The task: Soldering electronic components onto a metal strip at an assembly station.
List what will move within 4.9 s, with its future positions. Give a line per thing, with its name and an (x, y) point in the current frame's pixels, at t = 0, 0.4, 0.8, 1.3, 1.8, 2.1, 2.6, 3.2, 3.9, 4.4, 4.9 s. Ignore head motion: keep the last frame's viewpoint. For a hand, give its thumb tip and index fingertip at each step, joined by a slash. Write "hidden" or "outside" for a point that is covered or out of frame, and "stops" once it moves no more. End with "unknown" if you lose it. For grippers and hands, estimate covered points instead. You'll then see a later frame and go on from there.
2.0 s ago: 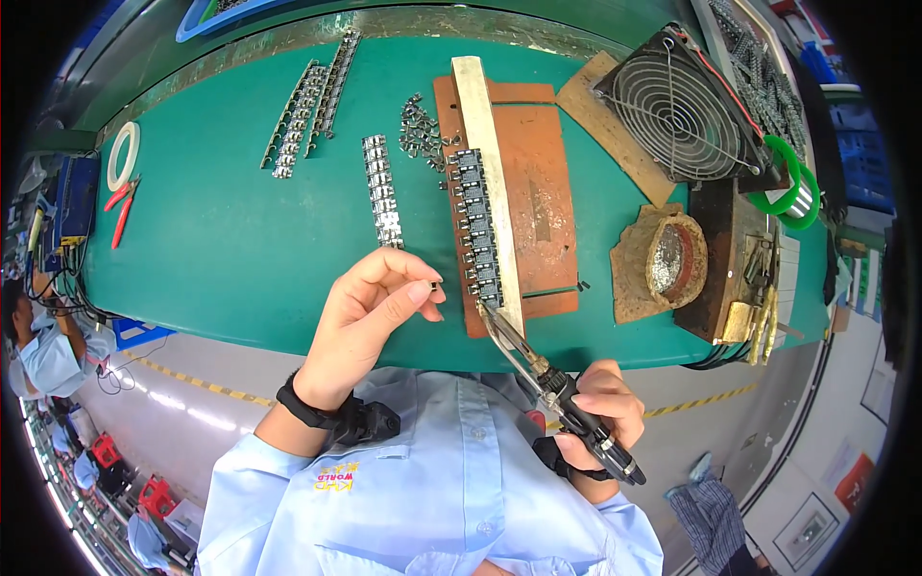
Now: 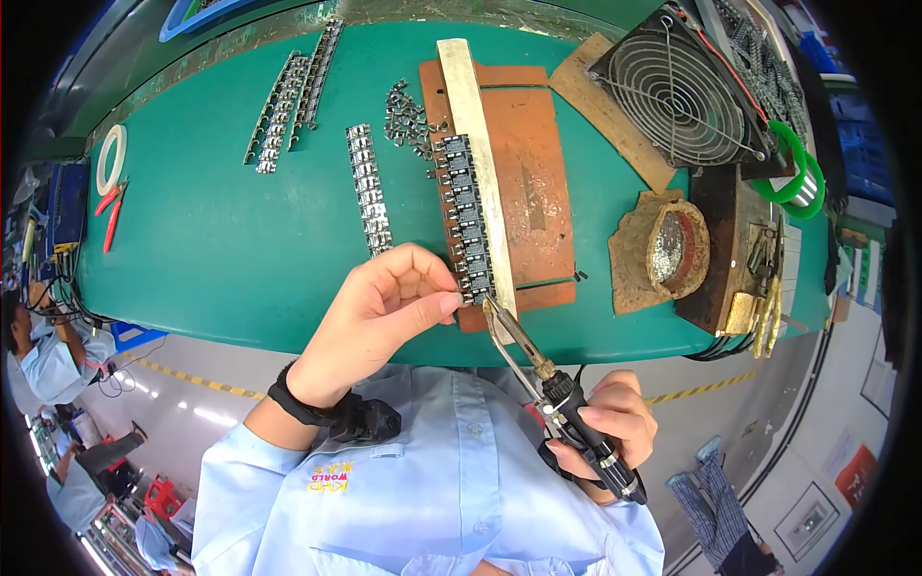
soldering iron with black handle: (562, 395) (553, 395) (550, 394) (555, 396) (559, 397) (560, 399) (615, 392) (671, 381) (601, 406) (584, 463) (539, 528)
tiny black electronic component: (465, 300) (463, 300) (465, 301) (466, 302) (467, 304) (468, 302) (469, 303) (455, 325) hidden hidden hidden
left hand: (453, 299)/(450, 290) (451, 305)/(448, 293) (452, 305)/(449, 294) (454, 306)/(451, 295) (456, 307)/(450, 295) (457, 305)/(451, 296) (460, 305)/(453, 292) (443, 328)/(437, 318) (431, 387)/(445, 377) (415, 440)/(430, 427) (406, 438)/(418, 435)

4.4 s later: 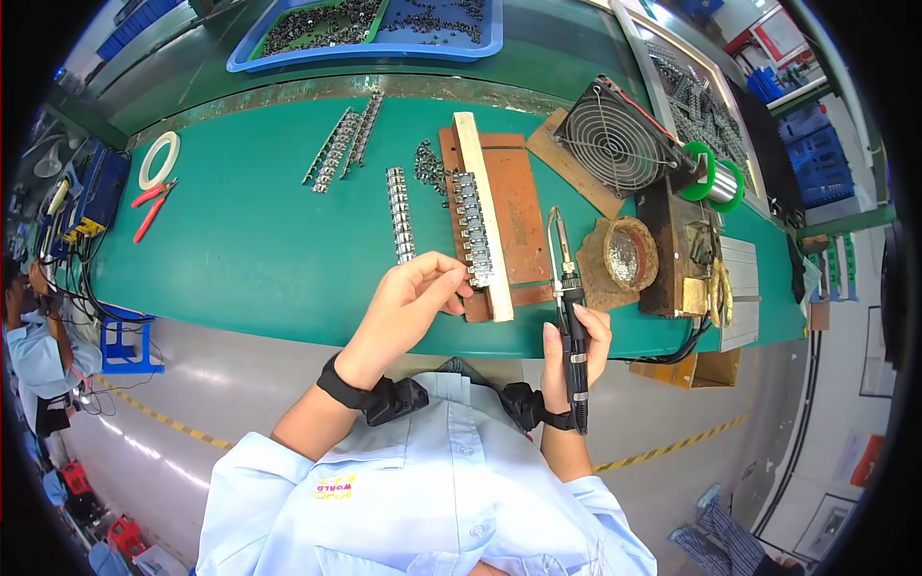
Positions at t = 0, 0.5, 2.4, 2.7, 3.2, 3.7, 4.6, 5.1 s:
soldering iron with black handle: (571, 314) (552, 357) (535, 297) (539, 299) (617, 294) (577, 275) (585, 265) (542, 265)
right hand: (547, 326)/(578, 308) (537, 388)/(562, 355) (531, 332)/(551, 297) (535, 330)/(557, 298) (595, 311)/(622, 298) (561, 303)/(587, 276) (584, 293)/(601, 262) (537, 295)/(553, 263)

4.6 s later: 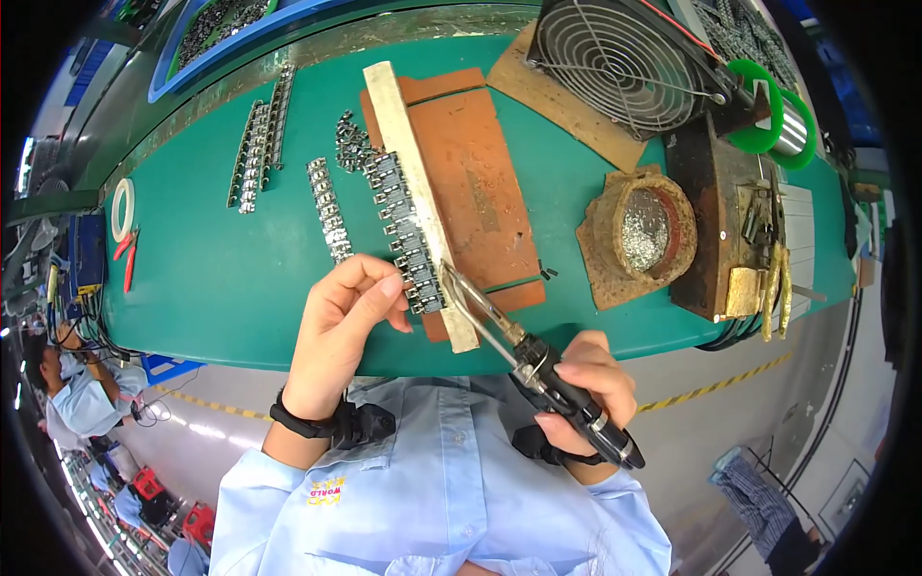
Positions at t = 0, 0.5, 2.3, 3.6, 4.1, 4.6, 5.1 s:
soldering iron with black handle: (537, 364) (443, 389) (463, 410) (500, 440) (516, 454) (530, 441) (529, 451)
metal strip with components: (403, 233) (403, 233) (403, 233) (381, 268) (380, 283) (389, 275) (349, 291)
left hand: (392, 280)/(403, 288) (331, 294)/(340, 303) (305, 315)/(316, 324) (334, 423)/(325, 413) (349, 451)/(332, 455) (365, 429)/(350, 435) (334, 456)/(314, 466)
right hand: (529, 412)/(565, 366) (435, 435)/(456, 394) (440, 467)/(482, 419) (470, 455)/(508, 440) (486, 465)/(521, 451) (497, 455)/(535, 439) unknown

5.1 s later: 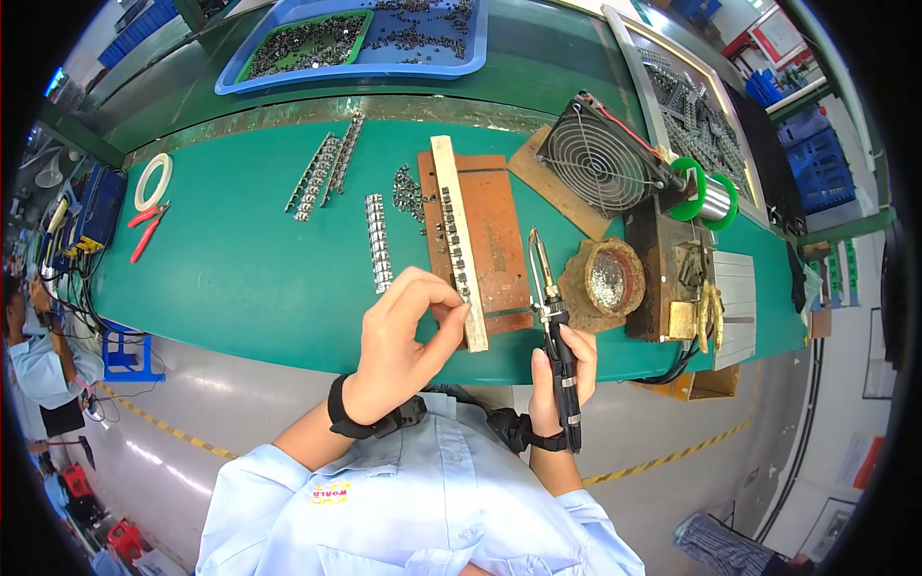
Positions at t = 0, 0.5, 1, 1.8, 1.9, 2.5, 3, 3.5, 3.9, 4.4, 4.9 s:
soldering iron with black handle: (555, 335) (557, 337) (550, 336) (524, 402) (527, 404) (527, 414) (492, 492) (514, 468) (530, 382) (543, 319) (559, 290)
metal strip with components: (455, 242) (459, 224) (448, 240) (442, 248) (428, 249) (156, 221) (154, 226) (165, 207) stops
metal strip with components: (307, 171) (307, 171) (307, 171) (307, 171) (307, 171) (307, 171) (307, 171) (307, 171) (307, 171) (283, 153) (424, 211)
left hand: (459, 308)/(453, 304) (459, 286)/(454, 279) (427, 310)/(423, 299) (372, 352)/(354, 323) (349, 355)/(338, 325) (94, 285)/(93, 267) (84, 297)/(81, 287) (87, 276)/(84, 266) (194, 198)/(197, 189) (242, 143)/(244, 143) (390, 149)/(394, 139)

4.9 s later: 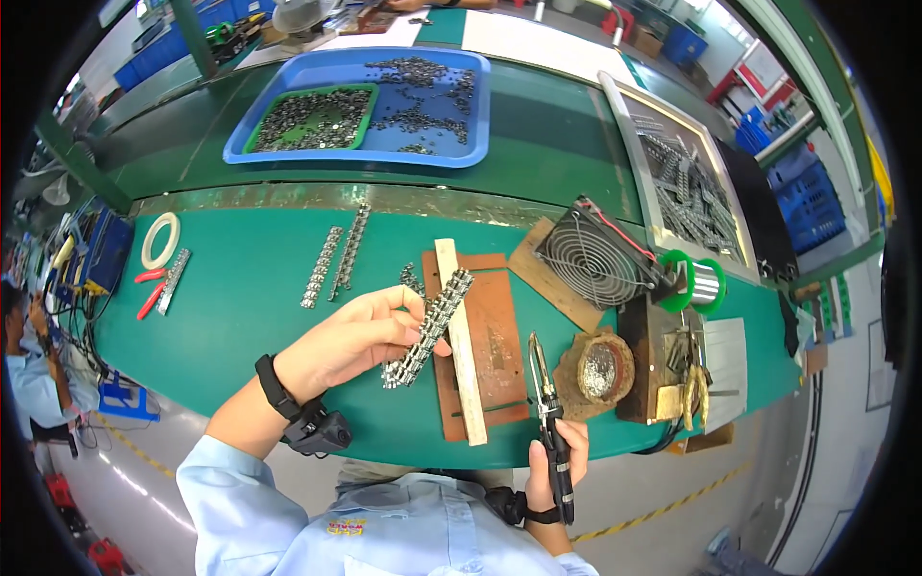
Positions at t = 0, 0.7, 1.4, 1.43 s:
soldering iron with black handle: (552, 425) (540, 399) stops
metal strip with components: (432, 325) (449, 363) stops
left hand: (417, 335)/(419, 323) (424, 339)/(437, 336) (441, 329)/(435, 289) (441, 329)/(436, 291)
right hand: (531, 446)/(557, 424) (521, 419)/(545, 401) stops

